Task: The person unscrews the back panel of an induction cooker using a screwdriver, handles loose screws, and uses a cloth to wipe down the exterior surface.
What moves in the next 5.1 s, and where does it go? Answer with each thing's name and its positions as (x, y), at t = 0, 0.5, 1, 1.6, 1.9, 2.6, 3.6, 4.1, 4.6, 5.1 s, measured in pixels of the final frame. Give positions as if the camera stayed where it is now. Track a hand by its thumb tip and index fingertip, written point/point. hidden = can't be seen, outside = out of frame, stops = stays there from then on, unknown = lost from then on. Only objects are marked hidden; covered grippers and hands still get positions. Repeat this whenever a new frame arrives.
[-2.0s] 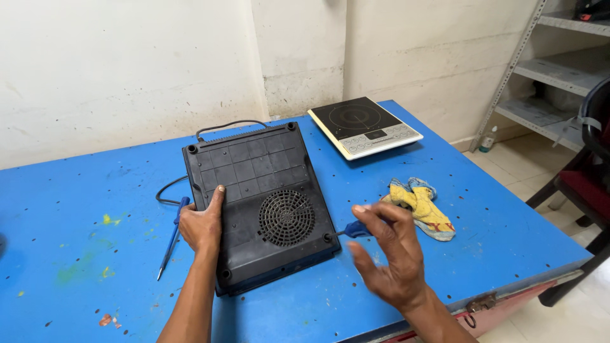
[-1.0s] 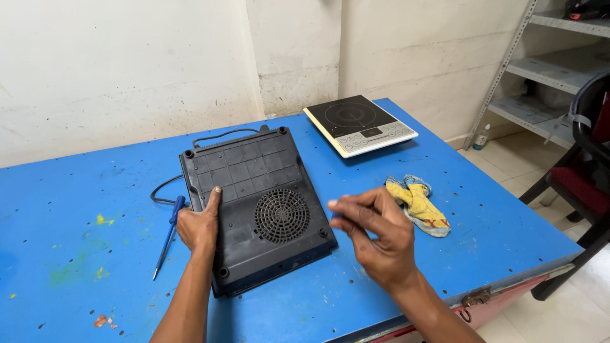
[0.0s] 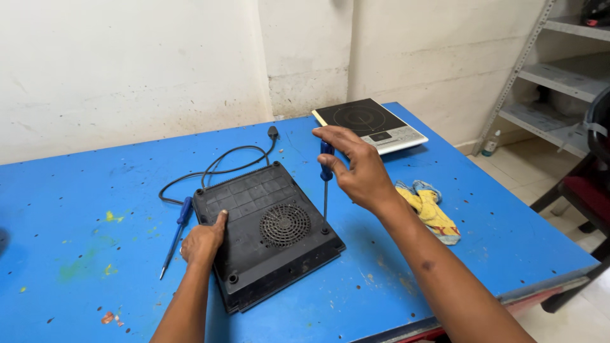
long blue-handled screwdriver: (326, 179) (319, 179) (323, 176) (327, 178) (326, 195) (327, 178) stops
left hand: (225, 212)/(202, 236) (328, 189)/(327, 186) (334, 184)/(336, 186) (332, 186)/(340, 189) (327, 189)/(331, 197) (334, 186)/(343, 193) stops
right hand: (321, 157)/(315, 131) (318, 155)/(312, 140) (308, 116)/(331, 142) (312, 125)/(335, 145) (336, 110)/(331, 145) (312, 126)/(322, 150) (335, 121)/(332, 153) (320, 122)/(334, 151) (316, 131)/(334, 154) (312, 135)/(315, 155)

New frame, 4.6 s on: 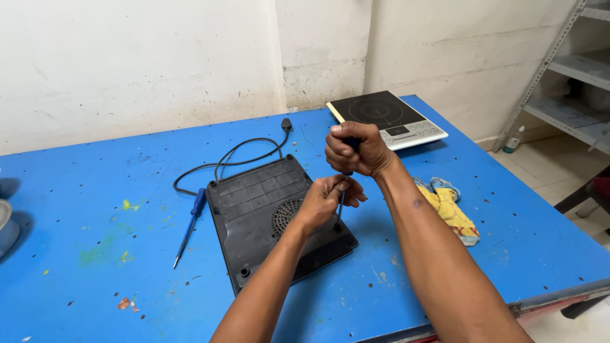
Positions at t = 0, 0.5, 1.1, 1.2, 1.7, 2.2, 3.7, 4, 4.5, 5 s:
long blue-handled screwdriver: (346, 175) (347, 175) (345, 175) (345, 174) (344, 176) (342, 195) (347, 175) (343, 176) (346, 185) (353, 171)
left hand: (346, 183)/(358, 189) (347, 181)/(358, 191) (346, 181)/(357, 192) (344, 181)/(355, 191) (345, 183)/(355, 195) (345, 183)/(354, 197) (343, 184)/(352, 198) (341, 183)/(349, 199) (343, 183)/(351, 198) (232, 200)/(203, 201)
right hand: (334, 124)/(352, 148) (329, 128)/(332, 149) (324, 127)/(318, 146) (334, 128)/(318, 148) (324, 132)/(313, 150) (348, 113)/(331, 138) (341, 125)/(327, 136) (333, 130)/(319, 136) (348, 124)/(331, 131) (317, 164)/(311, 157)

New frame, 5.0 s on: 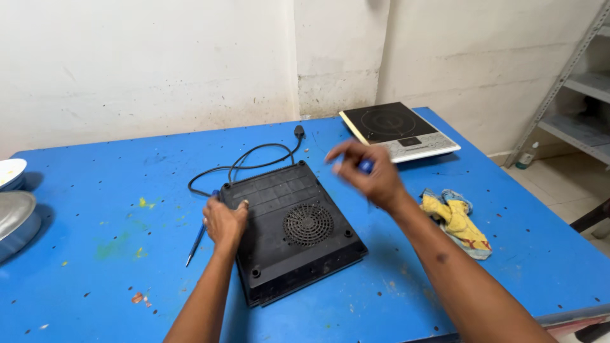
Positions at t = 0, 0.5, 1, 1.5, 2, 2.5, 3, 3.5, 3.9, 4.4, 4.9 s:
black induction cooker with fan vent and cord: (289, 228) (285, 230) (285, 245) (289, 244) (283, 244) stops
long blue-handled screwdriver: (367, 178) (369, 239) (471, 204) (494, 230) (487, 230) (473, 246) (423, 248) (363, 275) (364, 283) (367, 286) (325, 235)
left hand: (246, 202)/(218, 201) (243, 220)/(232, 234) (239, 228)/(229, 242) (250, 231)/(236, 213) (253, 248)/(246, 231) (251, 254)/(247, 237) (251, 254)/(248, 237) (251, 256)/(248, 239) (251, 257)/(248, 239) (252, 257)/(248, 239) (270, 265)/(284, 246)
right hand: (333, 170)/(328, 163) (316, 273)/(303, 256) (414, 216)/(406, 214) (427, 234)/(424, 232) (426, 228)/(414, 219) (405, 219)/(404, 213) (367, 242)/(356, 236) (306, 302)/(294, 286) (306, 301)/(296, 289) (303, 302)/(309, 299) (294, 235)/(303, 236)

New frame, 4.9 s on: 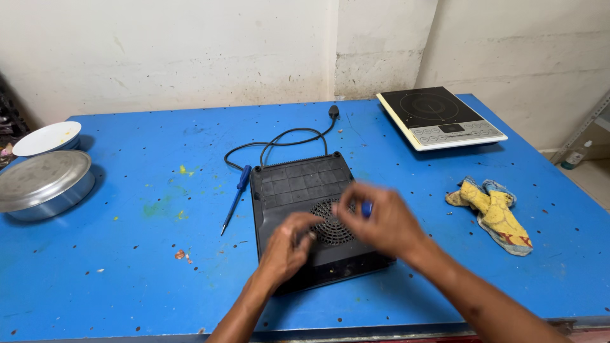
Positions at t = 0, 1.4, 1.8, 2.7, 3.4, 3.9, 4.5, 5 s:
long blue-handled screwdriver: (366, 212) (334, 214) (333, 210) (335, 212) (342, 216) (335, 215) stops
left hand: (307, 238)/(320, 221) (333, 253)/(339, 247) (332, 251)/(341, 251) (331, 253)/(335, 243) (337, 254)/(339, 248) (334, 250)/(340, 249) (335, 249)/(341, 247) (337, 252)/(343, 253)
right hand: (335, 209)/(344, 211) (306, 152)/(308, 162) (326, 185)/(314, 156) (325, 189)/(325, 167) (323, 190)/(339, 170) (325, 200)/(323, 168) (333, 190)/(338, 171) (329, 193)/(310, 165)

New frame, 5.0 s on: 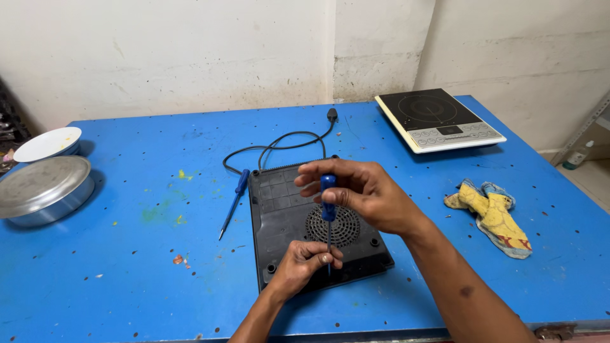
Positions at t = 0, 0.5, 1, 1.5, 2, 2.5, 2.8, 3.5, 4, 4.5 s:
long blue-handled screwdriver: (329, 220) (330, 220) (324, 224) (325, 224) (325, 223) (325, 225) (326, 227) (329, 243) (328, 234) (330, 225)
left hand: (333, 257)/(340, 257) (331, 257)/(329, 255) (331, 259)/(330, 253) (330, 259)/(328, 256) (330, 257)/(325, 255) (333, 260)/(326, 255) (333, 260)/(327, 257) (332, 263)/(327, 261) (333, 262)/(329, 260) (333, 256)/(333, 253)
right hand: (321, 199)/(302, 171) (322, 187)/(311, 166) (310, 204)/(306, 181) (317, 196)/(308, 176) (318, 202)/(298, 182) (309, 209)/(303, 177) (322, 201)/(306, 182) (302, 196)/(334, 208) (315, 167)/(327, 204) (301, 178)/(325, 206)

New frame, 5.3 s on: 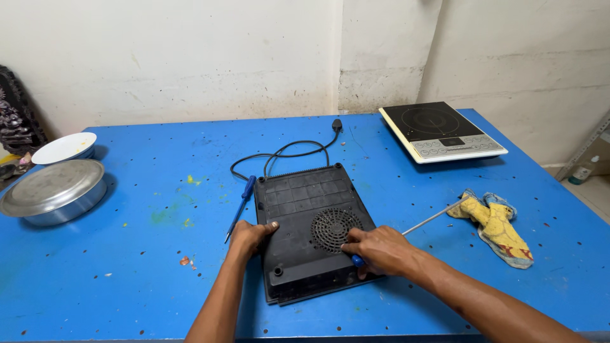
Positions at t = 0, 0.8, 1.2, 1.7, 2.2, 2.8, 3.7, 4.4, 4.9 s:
black induction cooker with fan vent and cord: (316, 230) (332, 220) (330, 222) stops
long blue-handled screwdriver: (405, 233) (440, 204) (430, 197) (394, 170) (320, 218) (302, 221) (303, 226) (342, 234) (408, 177)
small metal screw: (478, 293) (478, 293) (478, 293) (478, 293) (478, 293) (440, 276) (384, 251) hidden hidden
left hand: (276, 225)/(262, 240) (260, 206)/(236, 219) (262, 229)/(253, 250) (276, 217)/(267, 206) (335, 210)/(343, 205) (322, 209)/(332, 210) (323, 212)/(332, 214) (360, 227)/(361, 225) (396, 219)/(401, 213)
right hand: (363, 278)/(343, 247) (396, 210)/(382, 207) (384, 206)/(375, 204) (344, 196)/(342, 185) (288, 267)/(275, 239) (484, 298)/(473, 288) (387, 257)/(385, 245) (385, 240)/(387, 198) (399, 167)/(422, 115)

